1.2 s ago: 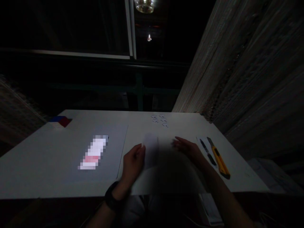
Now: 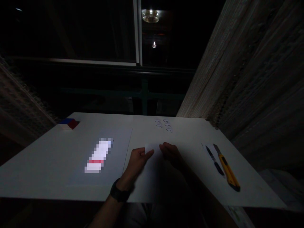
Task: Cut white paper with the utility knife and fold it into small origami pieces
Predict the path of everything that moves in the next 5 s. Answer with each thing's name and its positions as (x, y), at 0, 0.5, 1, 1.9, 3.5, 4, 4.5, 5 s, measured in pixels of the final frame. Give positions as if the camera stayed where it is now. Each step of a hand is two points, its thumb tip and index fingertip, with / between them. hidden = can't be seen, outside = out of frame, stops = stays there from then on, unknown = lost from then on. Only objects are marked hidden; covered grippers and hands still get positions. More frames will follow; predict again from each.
white paper sheet: (154, 162) (152, 159) (151, 157) (149, 156) (155, 174) (158, 174) (162, 173) (162, 173)
yellow and black utility knife: (228, 169) (228, 169) (228, 169) (228, 169) (224, 159) (223, 158) (197, 169) (188, 174)
left hand: (154, 151)/(153, 155) (150, 148)/(152, 149) (154, 151)/(154, 146) (156, 152)/(150, 144) (155, 175)/(159, 166) (148, 176)/(165, 173) (158, 175)/(170, 173) (159, 175)/(168, 170)
right hand: (160, 146)/(164, 155) (164, 144)/(167, 153) (159, 147)/(162, 155) (158, 153)/(156, 155) (223, 160)/(227, 160) (221, 156)/(225, 158) (200, 175)/(192, 165) (181, 182)/(168, 176)

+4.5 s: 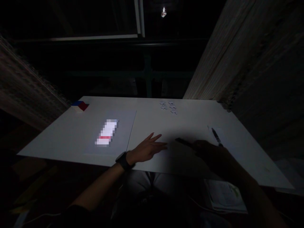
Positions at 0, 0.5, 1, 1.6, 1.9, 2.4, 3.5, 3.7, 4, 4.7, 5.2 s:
white paper sheet: (162, 149) (162, 149) (162, 136) (161, 136) (161, 137) hidden (162, 137) stops
yellow and black utility knife: (196, 147) (186, 151) (186, 141) (182, 142) (182, 142) (182, 142) (180, 141) (180, 141) (182, 142) stops
left hand: (158, 151)/(170, 149) (159, 151)/(168, 147) (160, 139)/(168, 136) (160, 139)/(165, 136) (160, 139)/(164, 135) unknown
right hand: (200, 153)/(192, 144) (180, 158)/(168, 153) (186, 147)/(174, 141) (176, 143)/(170, 141) (175, 142)/(169, 140) (176, 143)/(170, 141) (172, 142)/(164, 140) (173, 142)/(165, 140) (174, 143)/(166, 141) stops

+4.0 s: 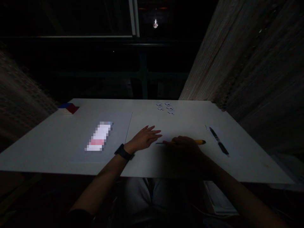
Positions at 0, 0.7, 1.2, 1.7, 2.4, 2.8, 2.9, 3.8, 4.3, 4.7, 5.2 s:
yellow and black utility knife: (182, 142) (182, 143) (184, 143) (186, 143) (187, 144) (187, 142) (187, 142) (194, 144) (199, 145) (202, 144) (217, 134)
right hand: (173, 145)/(165, 143) (174, 145)/(165, 143) (175, 146)/(166, 143) (178, 146)/(168, 143) (179, 146)/(171, 142) (179, 146)/(171, 143) (179, 146)/(171, 142) (185, 147)/(175, 143) (190, 148)/(181, 144) (199, 142)/(190, 135) (215, 132)/(215, 132)

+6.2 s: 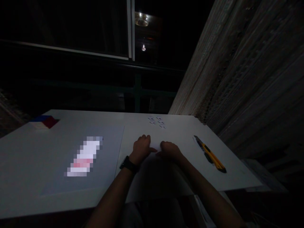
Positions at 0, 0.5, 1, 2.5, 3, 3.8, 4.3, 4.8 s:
white paper sheet: (155, 151) (151, 140) (151, 138) (151, 140) stops
left hand: (156, 150)/(150, 143) (154, 136)/(151, 137) (156, 137)/(149, 130) (157, 139)/(155, 132) (157, 138)/(155, 132) (156, 139)/(153, 132) (155, 139)/(153, 133) (157, 141)/(156, 134)
right hand: (158, 155)/(161, 148) (156, 140)/(157, 137) (159, 135)/(160, 140) (159, 134)/(160, 139) (159, 135)/(159, 141) (159, 138)/(159, 142) stops

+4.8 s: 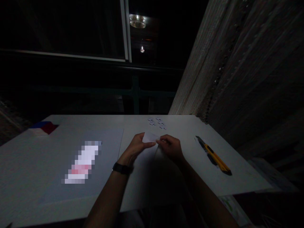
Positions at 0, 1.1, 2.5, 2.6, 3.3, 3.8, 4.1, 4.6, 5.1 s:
white paper sheet: (150, 145) (153, 132) (149, 133) (150, 134) (151, 135) (148, 132) (148, 131) (149, 131) (142, 129)
left hand: (156, 144)/(155, 137) (146, 129)/(152, 133) (154, 135)/(151, 135) (154, 136)/(151, 137) (156, 139)/(153, 138) (153, 135)/(152, 131) (153, 133)/(154, 129) (152, 134)/(148, 131) (140, 127)/(142, 127)

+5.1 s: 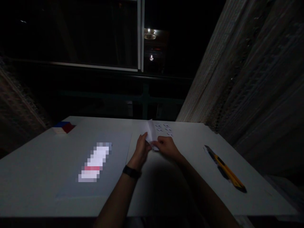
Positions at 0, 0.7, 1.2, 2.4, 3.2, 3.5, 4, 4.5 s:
white paper sheet: (151, 134) (154, 136) (155, 138) (164, 135) (166, 134) (167, 135) (168, 134) (170, 135)
left hand: (148, 132)/(151, 133) (141, 129)/(149, 131) (144, 131)/(150, 132) (152, 141)/(152, 144) (156, 145)/(154, 144) (156, 147)/(154, 145) (159, 153)/(156, 153) (158, 155)/(158, 156)
right hand: (153, 142)/(160, 147) (167, 148)/(163, 140) (169, 143)/(163, 134) (174, 133)/(171, 130) (176, 131)/(174, 129) (176, 131)/(175, 128) stops

